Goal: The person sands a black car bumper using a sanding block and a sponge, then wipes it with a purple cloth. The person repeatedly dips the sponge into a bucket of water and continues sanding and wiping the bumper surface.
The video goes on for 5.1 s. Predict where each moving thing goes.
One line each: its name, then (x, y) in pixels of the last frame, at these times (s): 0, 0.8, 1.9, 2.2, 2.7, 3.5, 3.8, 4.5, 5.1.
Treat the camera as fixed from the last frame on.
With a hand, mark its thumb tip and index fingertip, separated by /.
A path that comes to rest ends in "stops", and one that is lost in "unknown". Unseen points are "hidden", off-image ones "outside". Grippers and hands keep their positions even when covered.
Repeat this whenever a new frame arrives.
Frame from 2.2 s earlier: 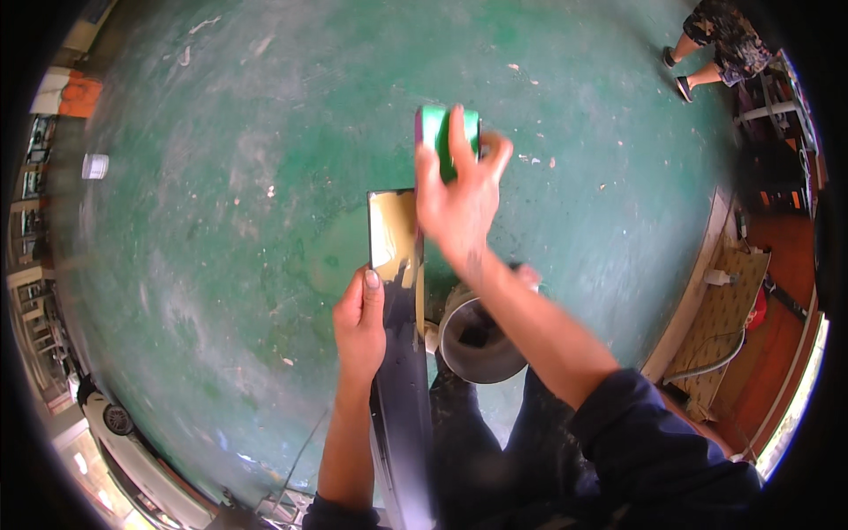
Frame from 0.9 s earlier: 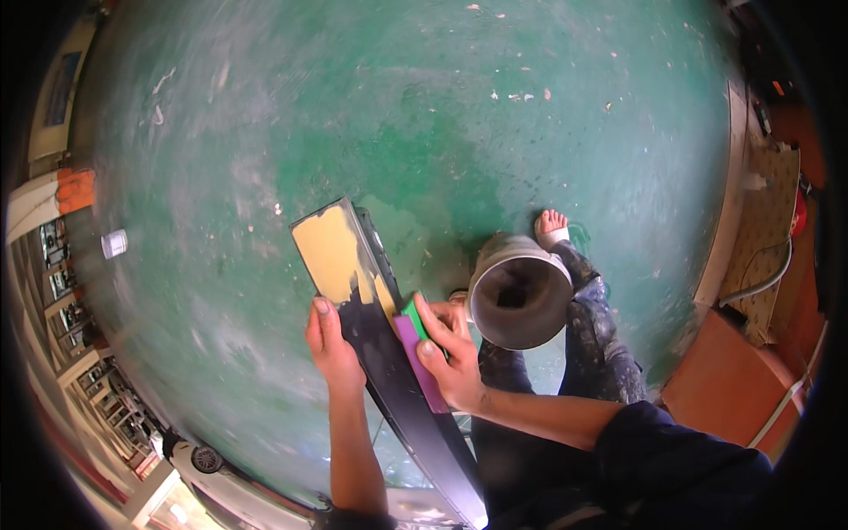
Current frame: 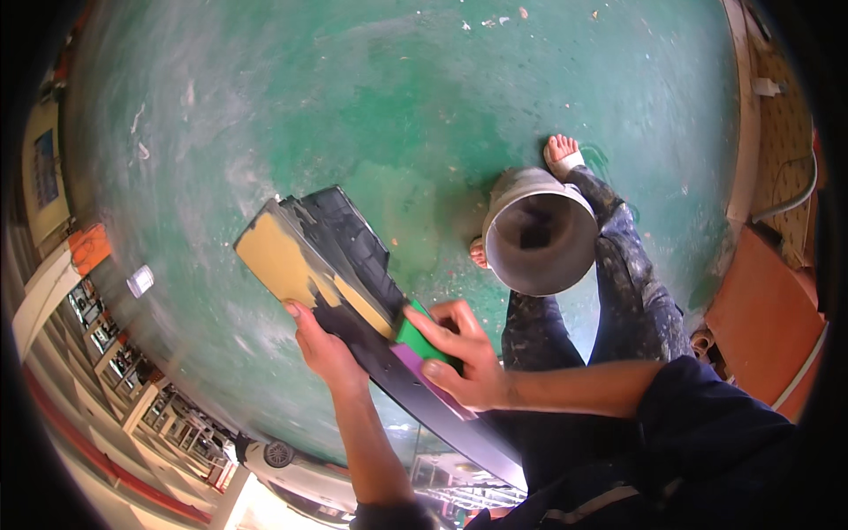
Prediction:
black car bumper with yellow filler patch: (371, 347) (366, 356) (408, 332) (413, 329) (412, 328) (409, 348) (409, 342) (406, 341) (415, 353)
green sanding block: (429, 344) (388, 310) (346, 214) (337, 197) (420, 277) (390, 272) (410, 282) (412, 274) (384, 245)
left hand: (276, 302)/(302, 291) (269, 302)/(295, 276) (317, 277)/(348, 271) (321, 273)/(356, 272) (314, 271)/(350, 268) (315, 275)/(364, 289) (309, 272)/(349, 286) (307, 280)/(341, 268) (313, 269)/(369, 288)
right hand: (411, 353)/(395, 297) (377, 339)/(358, 274) (364, 265)/(335, 199) (356, 252)/(331, 186) (411, 299)/(399, 239) (370, 279)/(356, 209) (401, 298)/(389, 241) (404, 303)/(388, 246) (375, 282)/(374, 208)

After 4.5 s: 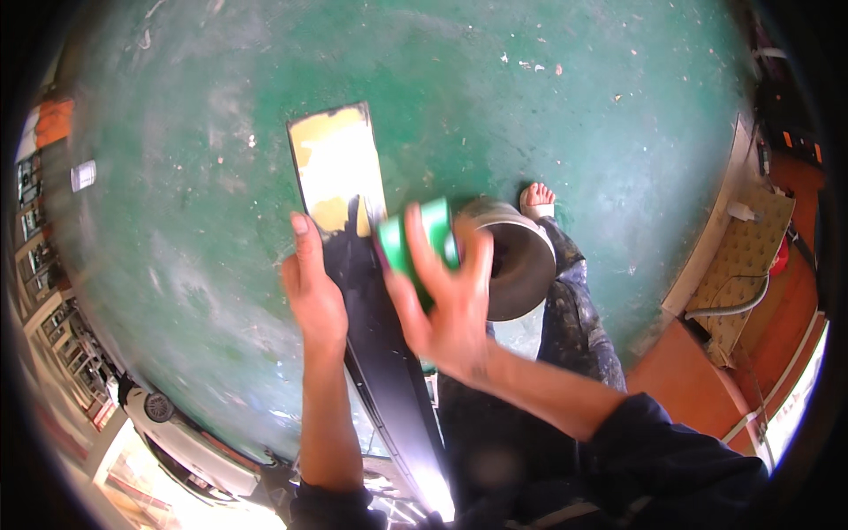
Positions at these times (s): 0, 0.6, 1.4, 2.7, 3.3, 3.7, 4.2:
black car bumper with yellow filler patch: (374, 318) (385, 331) (393, 337) (393, 304) (388, 309) (393, 308) (387, 317)
green sanding block: (417, 248) (405, 208) (426, 123) (400, 57) (387, 98) (412, 72) (400, 156)
left hand: (297, 217)/(325, 222) (312, 206)/(351, 252) (332, 205)/(368, 232) (327, 211)/(357, 235) (330, 217)/(352, 253) (332, 216)/(351, 254) (327, 225)/(347, 258)
right hand: (393, 275)/(409, 211) (375, 243)/(414, 168) (391, 128)/(477, 70) (374, 92)/(416, 28) (368, 117)/(403, 50) (385, 103)/(426, 44) (373, 148)/(411, 84)

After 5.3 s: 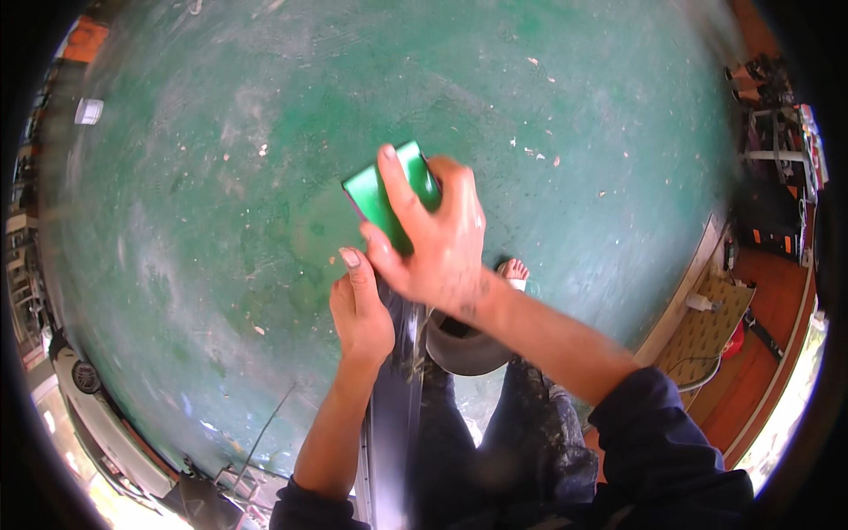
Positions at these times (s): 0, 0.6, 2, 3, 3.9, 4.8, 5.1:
green sanding block: (392, 195) (380, 173) (428, 219) (406, 224) (433, 205) (442, 232) (441, 214)
left hand: (338, 247)/(378, 266) (329, 241)/(377, 263) (365, 238)/(372, 268) (334, 250)/(383, 257) (387, 239)/(388, 262) (370, 237)/(375, 272) (370, 240)/(371, 278)
right hand: (377, 215)/(393, 142) (373, 183)/(395, 110) (408, 244)/(427, 184) (390, 247)/(401, 186) (416, 241)/(435, 179) (421, 252)/(443, 193) (421, 227)/(448, 173)

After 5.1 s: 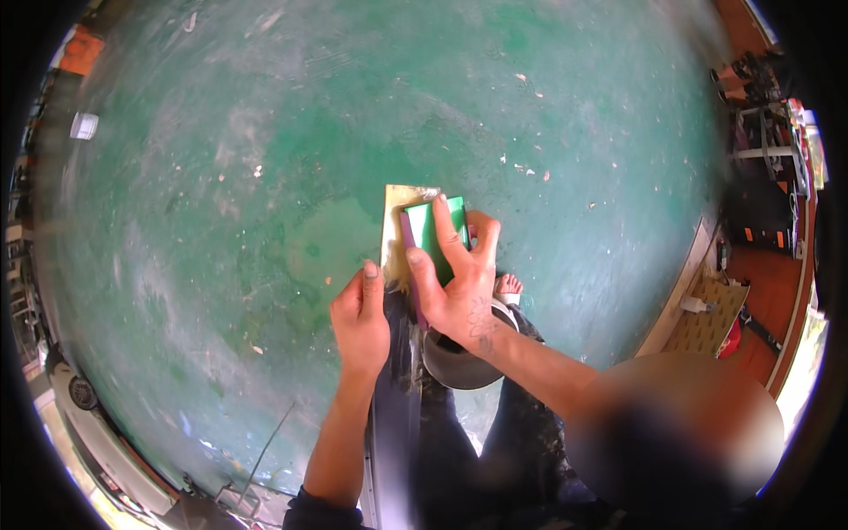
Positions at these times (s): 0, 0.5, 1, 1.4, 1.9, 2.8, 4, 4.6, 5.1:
black car bumper with yellow filler patch: (400, 364) (406, 351) (399, 369) (401, 374) (399, 353) (276, 282) (367, 342) (389, 380) (395, 381)
green sanding block: (435, 238) (452, 153) (390, 254) (386, 277) (432, 150) hidden hidden hidden hidden
purple sandpaper sheet: hidden hidden hidden hidden hidden hidden (478, 326) (403, 264) (420, 266)
left hand: (367, 265)/(369, 301) (367, 262)/(385, 290) (313, 284)/(378, 269) (298, 296)/(361, 260) (332, 270)/(368, 265) (249, 328)/(256, 305) (294, 302)/(323, 299) (308, 286)/(358, 267) (327, 291)/(367, 270)
right hand: (417, 251)/(441, 199) (438, 155)/(463, 122) (380, 283)/(371, 227) (388, 304)/(370, 249) (418, 158)/(448, 114) (497, 291)/(516, 272) (482, 336)/(485, 327) (366, 316)/(371, 225) (379, 310)/(372, 242)

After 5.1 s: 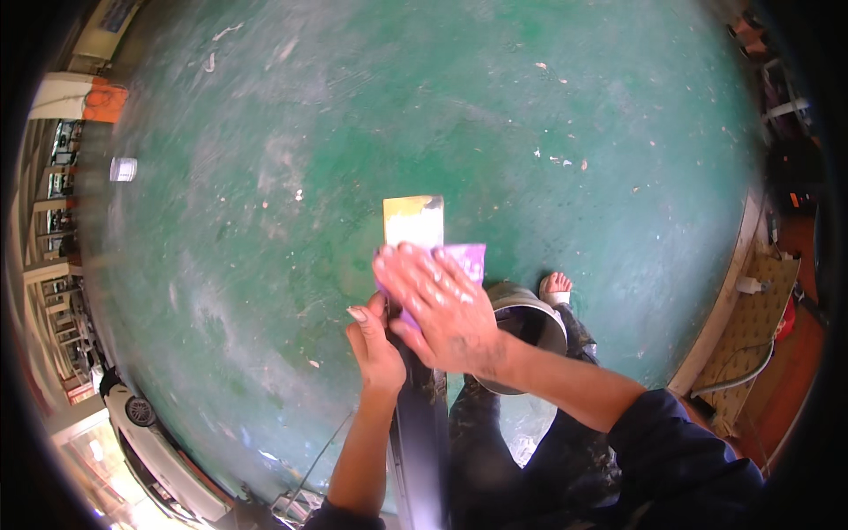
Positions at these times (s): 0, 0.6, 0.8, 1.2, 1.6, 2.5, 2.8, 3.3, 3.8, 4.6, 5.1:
black car bumper with yellow filler patch: (420, 391) (429, 374) (432, 377) (426, 369) (421, 371) (420, 403) (423, 378) (424, 393) (417, 379) (415, 381) (421, 368)
purple sandpaper sheet: (435, 278) (451, 210) (453, 212) (452, 231) (429, 234) (432, 305) (451, 250) (434, 297) (439, 269) (446, 305) (428, 226)
left hand: (347, 309)/(393, 285) (415, 296)/(414, 296) (415, 297)/(413, 304) (375, 299)/(399, 305) (347, 308)/(388, 295) (337, 311)/(385, 284) (339, 309)/(373, 277) (331, 305)/(371, 273) (374, 288)/(383, 319) (376, 291)/(382, 323) (381, 287)/(384, 323)
right hand: (399, 324)/(384, 259) (432, 233)/(410, 199) (426, 236)/(403, 201) (411, 273)/(395, 211) (387, 269)/(381, 196) (397, 344)/(375, 285) (408, 309)/(384, 257) (414, 344)/(388, 300) (402, 293)/(406, 228) (419, 327)/(428, 267) (414, 249)/(438, 189)

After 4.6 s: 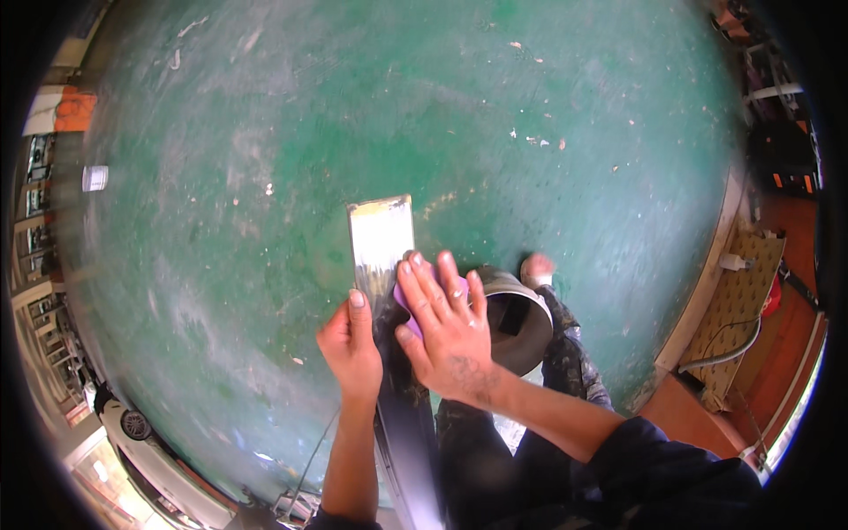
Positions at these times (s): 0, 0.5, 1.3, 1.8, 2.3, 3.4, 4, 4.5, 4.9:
black car bumper with yellow filler patch: (401, 384) (406, 370) (404, 374) (406, 369) (407, 403) (409, 383) (405, 414) (401, 387) (406, 380)
purple sandpaper sheet: (428, 302) (404, 220) (424, 216) (431, 189) (411, 299) (398, 224) (409, 321) (415, 280) (422, 244)
left hand: (353, 292)/(362, 325) (358, 287)/(364, 324) (362, 294)/(371, 320) (363, 294)/(368, 333) (313, 312)/(367, 289) (319, 311)/(373, 286) (304, 317)/(361, 294) (308, 317)/(362, 293) (313, 304)/(368, 283)
right hand: (401, 327)/(406, 263) (390, 245)/(413, 179) (365, 226)/(366, 170) (442, 186)/(435, 149) (388, 344)/(366, 287) (365, 269)/(351, 202) (381, 370)/(357, 315) (387, 316)/(378, 251) (383, 285)/(390, 217)

